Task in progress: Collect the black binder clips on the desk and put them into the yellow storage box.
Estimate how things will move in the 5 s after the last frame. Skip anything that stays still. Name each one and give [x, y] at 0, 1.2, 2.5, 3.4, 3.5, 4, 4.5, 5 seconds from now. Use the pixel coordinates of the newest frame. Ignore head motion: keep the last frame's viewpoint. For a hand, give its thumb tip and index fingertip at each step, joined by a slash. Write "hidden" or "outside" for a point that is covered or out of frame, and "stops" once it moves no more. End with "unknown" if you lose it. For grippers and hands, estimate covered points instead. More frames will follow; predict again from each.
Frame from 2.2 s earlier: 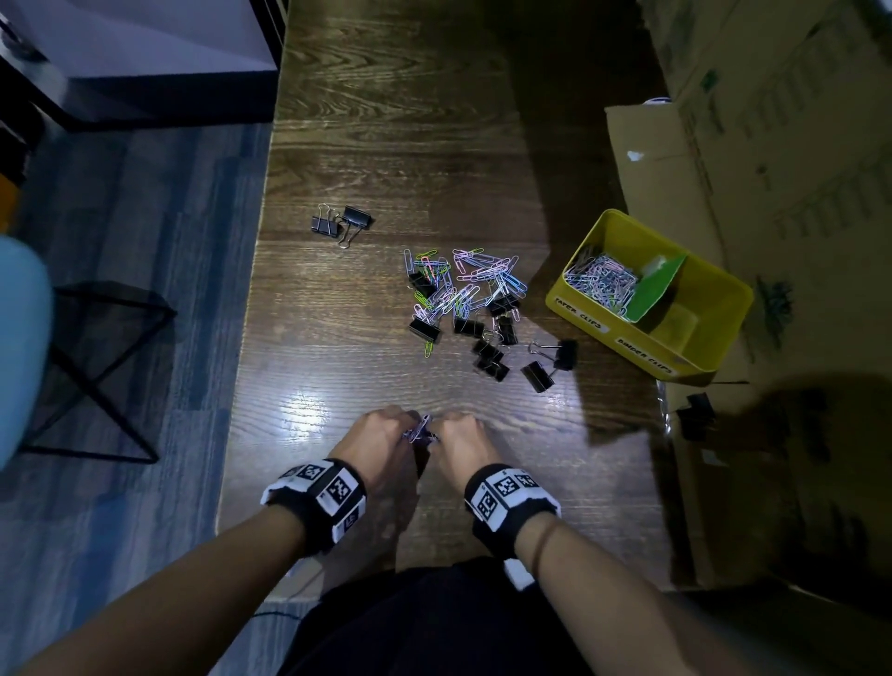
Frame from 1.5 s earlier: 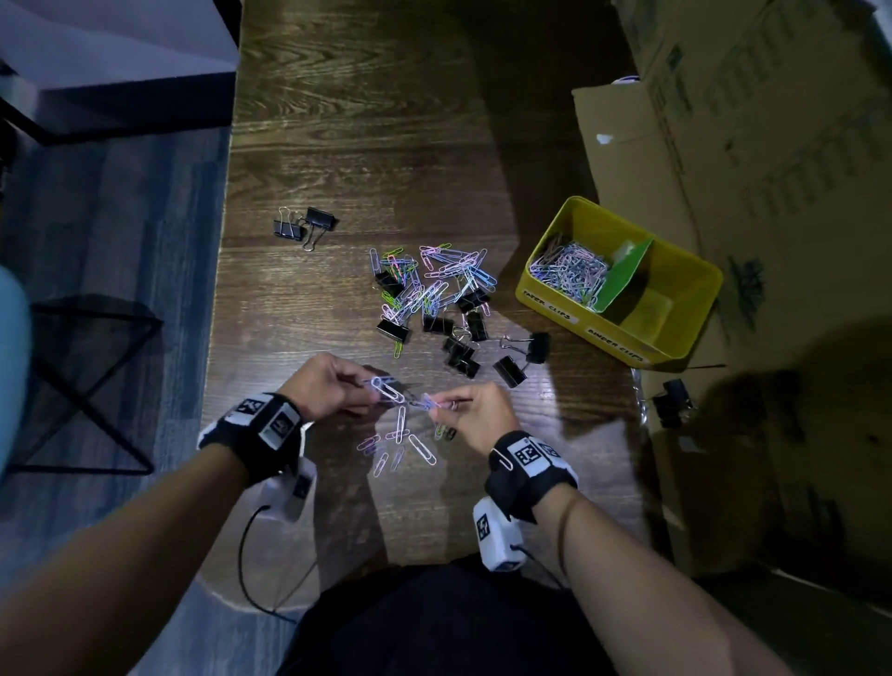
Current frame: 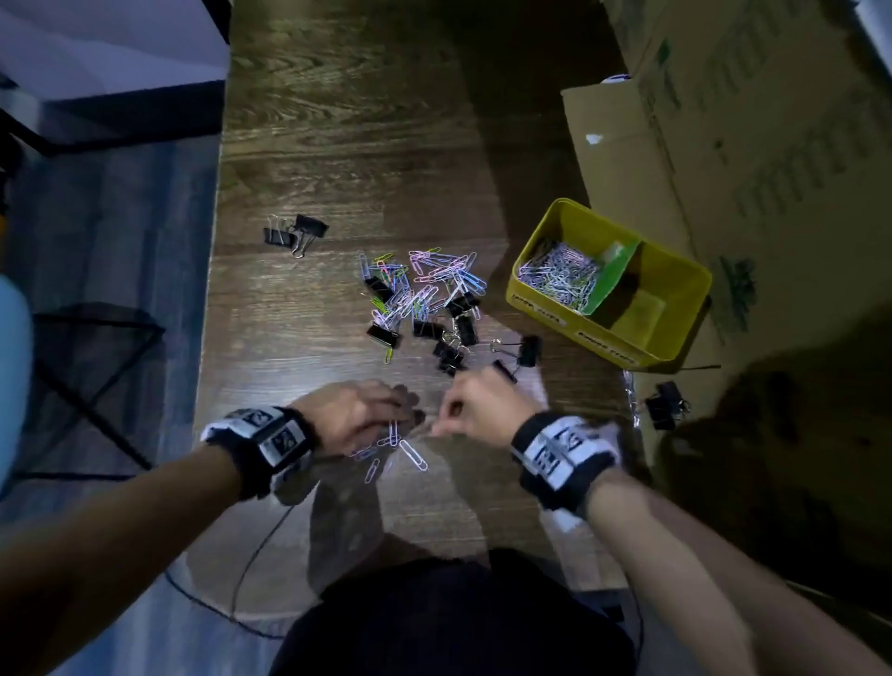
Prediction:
black binder clip: [383, 336] [383, 336] [383, 336] [385, 337] [385, 337] [387, 338] [363, 336] [321, 304]
bunch of black binder clips: [482, 351] [482, 351] [482, 351] [482, 351] [482, 351] [472, 354] [488, 351] [527, 346]
small bunch of colored paper clips: [393, 443] [349, 449] [356, 387] hidden hidden hidden hidden hidden
left hand: [387, 428]/[408, 417] [334, 424]/[339, 432] [358, 384]/[358, 390] [566, 223]/[576, 228] [517, 222]/[527, 218] [401, 357]/[390, 328] [375, 345]/[370, 335] [340, 304]/[331, 296]
right hand: [433, 427]/[445, 418] [377, 483]/[373, 449] [469, 359]/[456, 381] [578, 242]/[574, 232] [564, 247]/[553, 226] [442, 379]/[444, 343] [484, 364]/[483, 350] [515, 370]/[529, 341]

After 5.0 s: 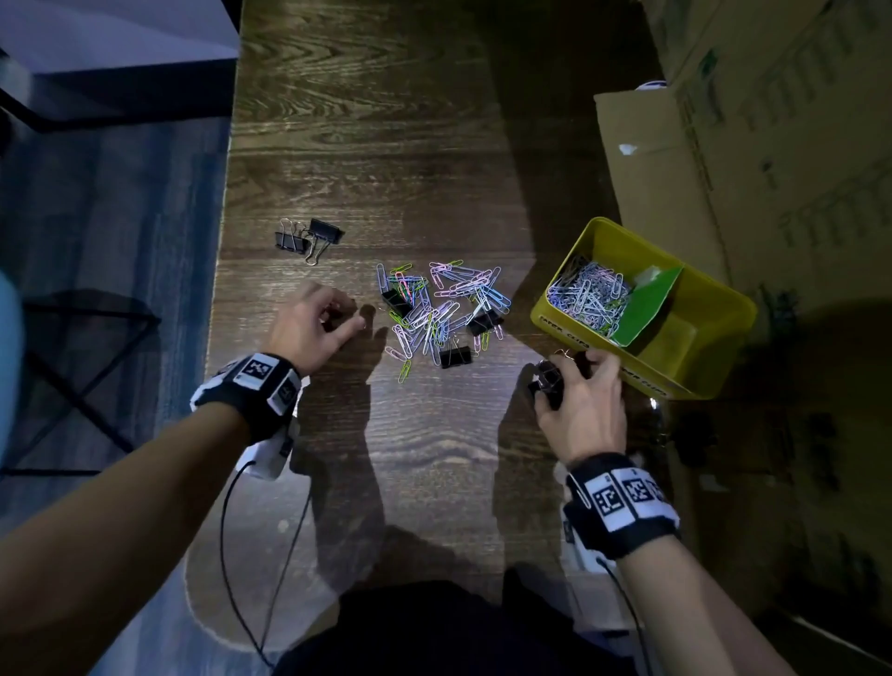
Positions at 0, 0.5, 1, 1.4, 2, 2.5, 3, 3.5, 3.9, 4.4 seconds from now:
black binder clip: [397, 302] [397, 307] [328, 296] [325, 287] [322, 274] stops
black binder clip: [456, 357] [448, 361] [538, 367] hidden hidden hidden hidden hidden hidden hidden
black binder clip: [485, 322] [485, 322] [485, 322] [482, 324] [502, 327] [518, 380] [503, 380] [520, 387] hidden hidden
bunch of black binder clips: [557, 376] [591, 410] stops
pile of colored paper clips: [442, 305] [442, 305] [442, 305] [442, 305] [452, 304] [463, 323] [451, 318] [467, 320] [435, 308] [439, 336]
left hand: [357, 321]/[347, 311] [405, 317]/[402, 301] [338, 303]/[330, 286] [376, 285]/[386, 260] [427, 306]/[426, 267] [477, 301]/[482, 268] [479, 384]/[501, 362] [445, 364]/[466, 352] [506, 346]/[521, 311] [430, 290]/[422, 255]
right hand: [542, 399]/[556, 368] [459, 351]/[443, 332] [550, 366]/[541, 356] [499, 350]/[494, 330] [519, 330]/[515, 322] [535, 390]/[521, 381] [533, 395]/[513, 381] [554, 398]/[540, 385] [510, 423]/[506, 386] [470, 380]/[472, 324]

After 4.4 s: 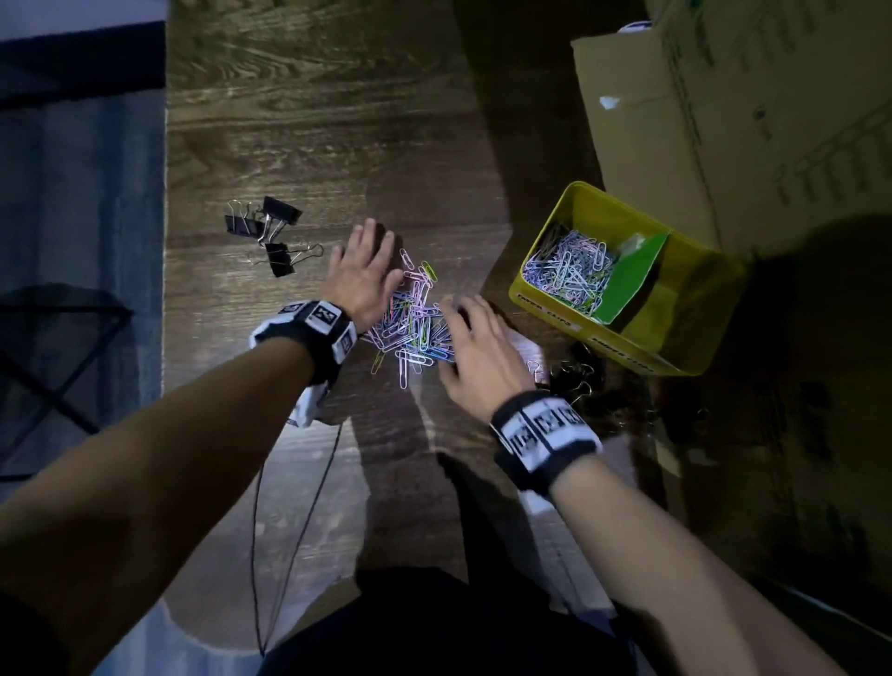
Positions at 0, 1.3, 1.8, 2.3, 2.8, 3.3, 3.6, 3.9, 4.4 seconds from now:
pile of colored paper clips: [411, 321] [415, 391] [416, 406] [404, 413] [406, 416] [406, 416] [406, 416] [406, 416] [408, 426]
handful of colored paper clips: hidden hidden hidden hidden [389, 340] [602, 244] hidden hidden hidden
handful of colored paper clips: hidden hidden hidden [447, 392] [519, 352] [633, 248] [596, 238] hidden hidden
left hand: [399, 271]/[389, 233] [408, 402]/[400, 357] [412, 420]/[425, 379] [383, 399]/[386, 380] [382, 349]/[390, 352] [597, 249]/[598, 250] [580, 264]/[583, 258] [472, 276]/[486, 263] [396, 433]/[395, 384]
right hand: [445, 367]/[445, 306] [412, 431]/[428, 367] [430, 419]/[426, 383] [447, 406]/[451, 389] [511, 366]/[521, 339] [622, 250]/[633, 235] [593, 239]/[597, 234] [551, 268]/[538, 251] [410, 460]/[425, 393]

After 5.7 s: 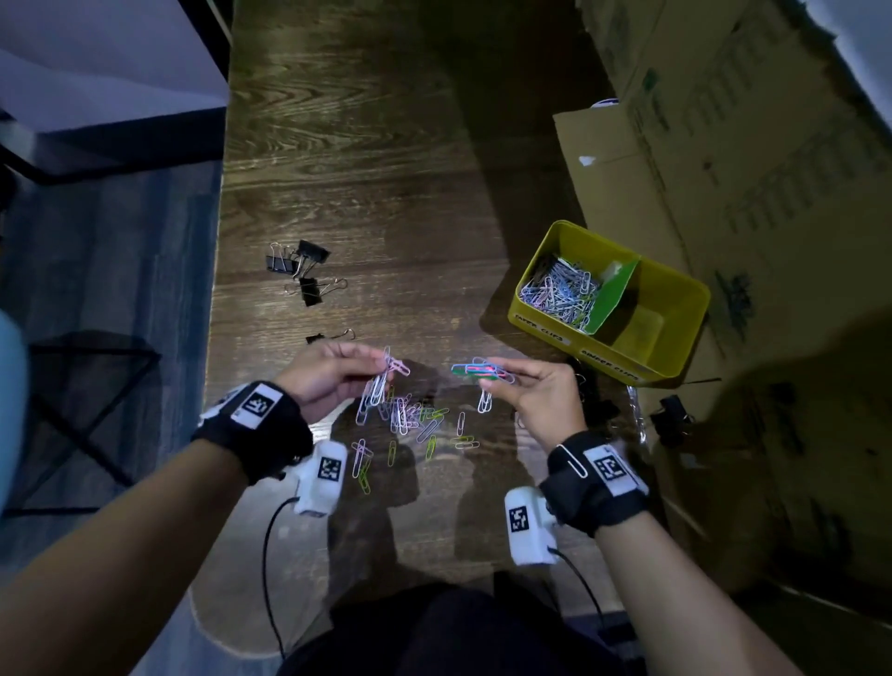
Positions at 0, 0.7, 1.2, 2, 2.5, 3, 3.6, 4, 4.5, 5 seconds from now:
pile of colored paper clips: [410, 425] [410, 425] [410, 425] [404, 428] [409, 434] [417, 425] [405, 447] [405, 447] [421, 452] [421, 452]
handful of colored paper clips: [481, 372] [617, 218] [558, 284] hidden hidden hidden hidden hidden hidden hidden
handful of colored paper clips: hidden hidden hidden hidden hidden hidden [389, 437] [380, 429] [451, 334] hidden
handful of colored paper clips: hidden hidden hidden hidden hidden hidden hidden [429, 436] [528, 340] [590, 253]
left hand: [384, 368]/[392, 363] [567, 261]/[581, 259] [450, 302]/[456, 292] [381, 485]/[381, 432] [403, 458]/[406, 400] [401, 453]/[415, 407] [399, 453]/[408, 421] [383, 438]/[381, 409] [439, 331]/[446, 301] [568, 291]/[574, 273]
right hand: [481, 385]/[487, 358] [608, 233]/[626, 212] [550, 290]/[562, 260] [413, 483]/[429, 406] [397, 489]/[428, 405] [435, 468]/[427, 413] [421, 447]/[417, 425] [417, 434]/[424, 421] [521, 336]/[534, 317] [585, 238]/[601, 223]

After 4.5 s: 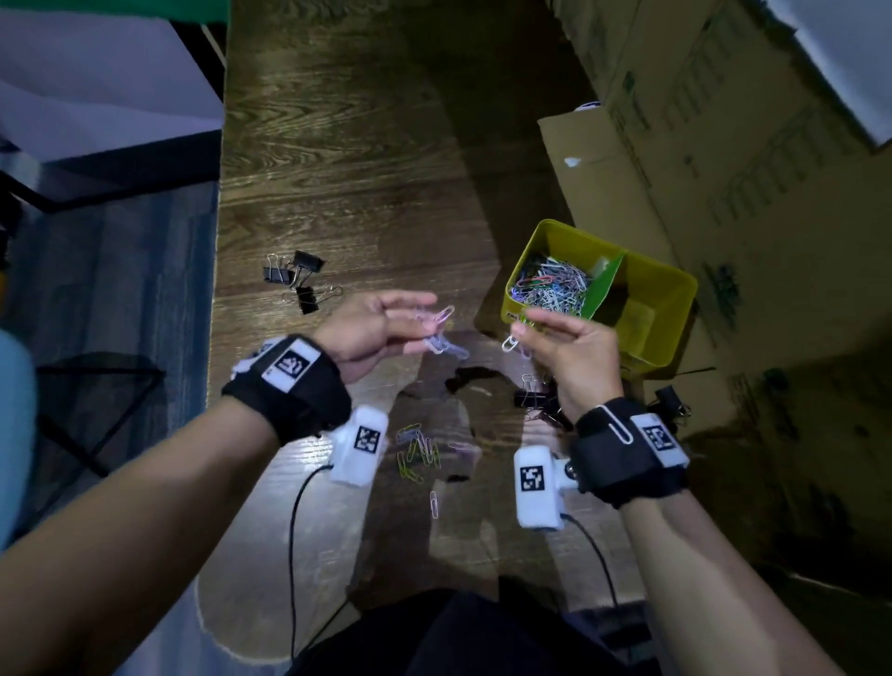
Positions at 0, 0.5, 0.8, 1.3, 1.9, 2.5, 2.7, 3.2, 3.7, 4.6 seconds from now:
pile of colored paper clips: [417, 450] [417, 450] [417, 450] [425, 458] [423, 465] [422, 473] [421, 476] [418, 483] stops
handful of colored paper clips: [517, 334] [575, 248] [556, 265] hidden hidden hidden hidden hidden hidden hidden
few colored paper clips: hidden hidden hidden hidden hidden hidden hidden [397, 434] [558, 246] hidden
few colored paper clips: hidden hidden hidden hidden hidden hidden hidden [471, 414] [588, 253] hidden
left hand: [430, 329]/[436, 300] [557, 286]/[562, 269] [520, 264]/[535, 263] [394, 470]/[426, 438] [414, 499]/[417, 499] [408, 488]/[424, 457] [406, 484]/[413, 481] [397, 437]/[397, 430] [558, 251]/[556, 245] [492, 309]/[496, 310]
right hand: [510, 331]/[522, 311] [569, 234]/[584, 219] [546, 265]/[552, 246] [438, 489]/[455, 419] [431, 472]/[428, 476] [438, 487]/[433, 483] [438, 487]/[440, 490] [470, 420]/[473, 405] [585, 260]/[587, 245] [501, 298]/[493, 289]

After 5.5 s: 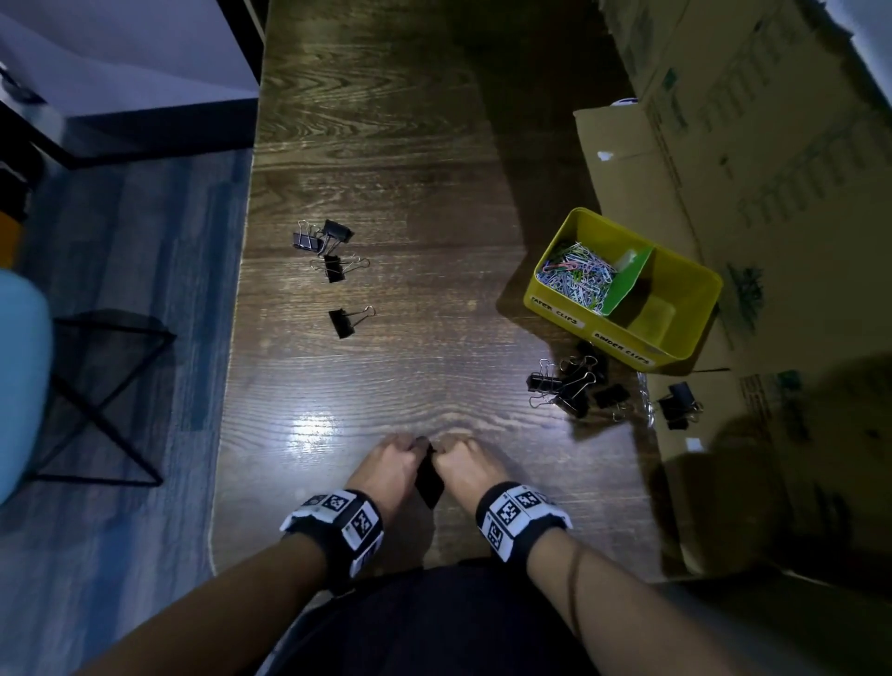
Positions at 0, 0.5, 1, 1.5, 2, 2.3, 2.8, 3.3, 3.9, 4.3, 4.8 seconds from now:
bunch of black binder clips: [580, 382] [580, 382] [580, 382] [580, 382] [620, 380] [573, 382] [450, 376] [443, 383] [452, 397] [449, 408] [448, 418]
left hand: [412, 465]/[428, 446] [414, 457]/[428, 432] [447, 379]/[453, 377] [601, 250]/[605, 248] [608, 415]/[639, 399] [567, 401]/[592, 369] [433, 351]/[441, 312] [375, 262]/[360, 229] [444, 366]/[449, 346] [447, 391]/[447, 352] [434, 390]/[436, 365]
right hand: [454, 464]/[444, 454] [449, 460]/[439, 445] [492, 372]/[492, 378] [600, 252]/[601, 247] [719, 375]/[723, 357] [587, 397]/[606, 382] [435, 395]/[468, 327] [437, 430]/[467, 333] [441, 439]/[460, 360] [465, 406]/[484, 367] [478, 397]/[483, 379]

